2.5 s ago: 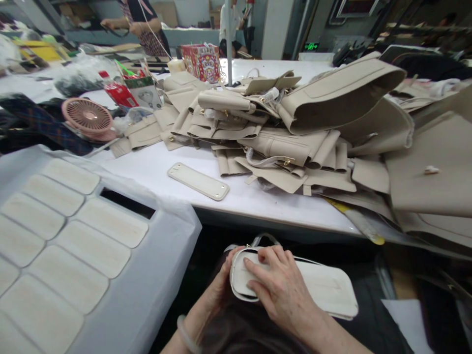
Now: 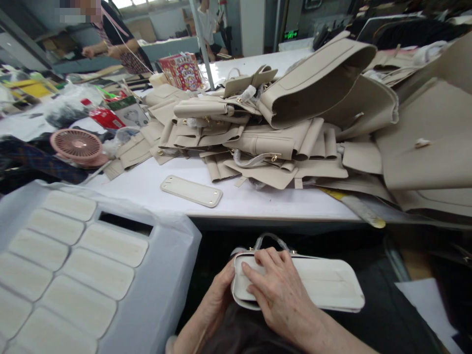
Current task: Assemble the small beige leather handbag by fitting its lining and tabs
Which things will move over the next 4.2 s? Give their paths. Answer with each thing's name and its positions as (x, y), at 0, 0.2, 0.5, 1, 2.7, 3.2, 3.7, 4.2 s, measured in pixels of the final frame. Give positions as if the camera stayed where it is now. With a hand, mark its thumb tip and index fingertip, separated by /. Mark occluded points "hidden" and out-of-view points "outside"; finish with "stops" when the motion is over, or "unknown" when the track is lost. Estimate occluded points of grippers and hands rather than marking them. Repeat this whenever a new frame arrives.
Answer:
small beige leather handbag with white base panel: (306, 283) (307, 283) (306, 284) (307, 280) (285, 269) (287, 271) (280, 272) (277, 269)
left hand: (236, 264)/(247, 255) (236, 263)/(247, 255) (237, 262)/(251, 258) (237, 261)/(241, 249) (333, 315)/(346, 290) (363, 336)/(355, 295) (365, 313)/(363, 302) (363, 299)/(358, 300)

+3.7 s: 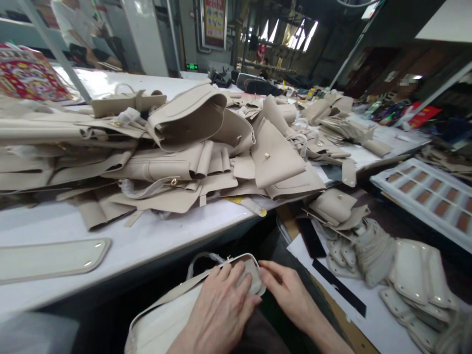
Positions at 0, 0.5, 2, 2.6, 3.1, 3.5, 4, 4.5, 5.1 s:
small beige leather handbag with white base panel: (186, 309) (185, 306) (209, 307) (205, 312) (204, 312) (198, 310) (200, 317) (198, 317) (181, 335)
left hand: (254, 296)/(255, 286) (251, 286)/(252, 287) (244, 260)/(253, 262) (239, 262)/(249, 263) (239, 264)/(250, 265) (207, 278)/(221, 254) (176, 303)/(176, 282) (180, 300)/(181, 275) (178, 302)/(182, 272)

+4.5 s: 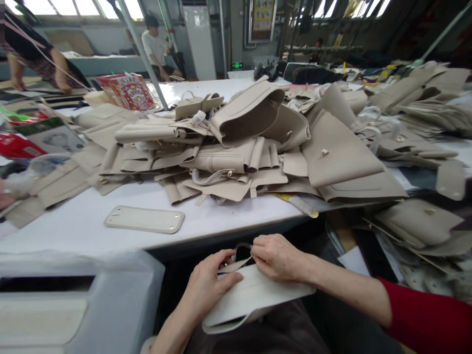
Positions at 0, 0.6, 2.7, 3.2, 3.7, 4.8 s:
small beige leather handbag with white base panel: (252, 292) (242, 300) hidden hidden (291, 283) (250, 299)
right hand: (257, 258)/(260, 264) (249, 293)/(247, 289) unknown

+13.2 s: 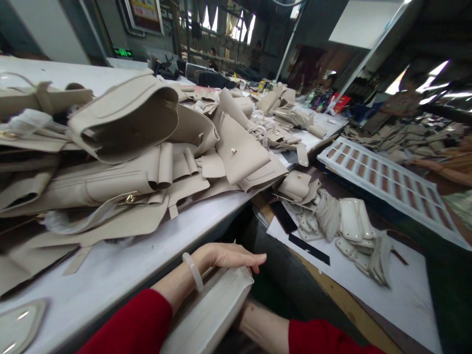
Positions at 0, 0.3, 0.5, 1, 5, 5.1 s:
small beige leather handbag with white base panel: (212, 310) (211, 311) (212, 311) (216, 305) hidden (227, 304)
yellow scraper with wrapped handle: hidden (268, 277) (293, 295) (270, 304) hidden (247, 241)
left hand: (266, 260)/(259, 278) (245, 288)/(261, 273) (249, 288)/(261, 270) (251, 282)/(257, 258) unknown

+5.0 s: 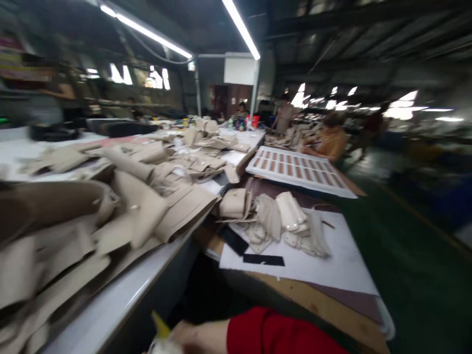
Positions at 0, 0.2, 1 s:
yellow scraper with wrapped handle: hidden (173, 305) (159, 326)

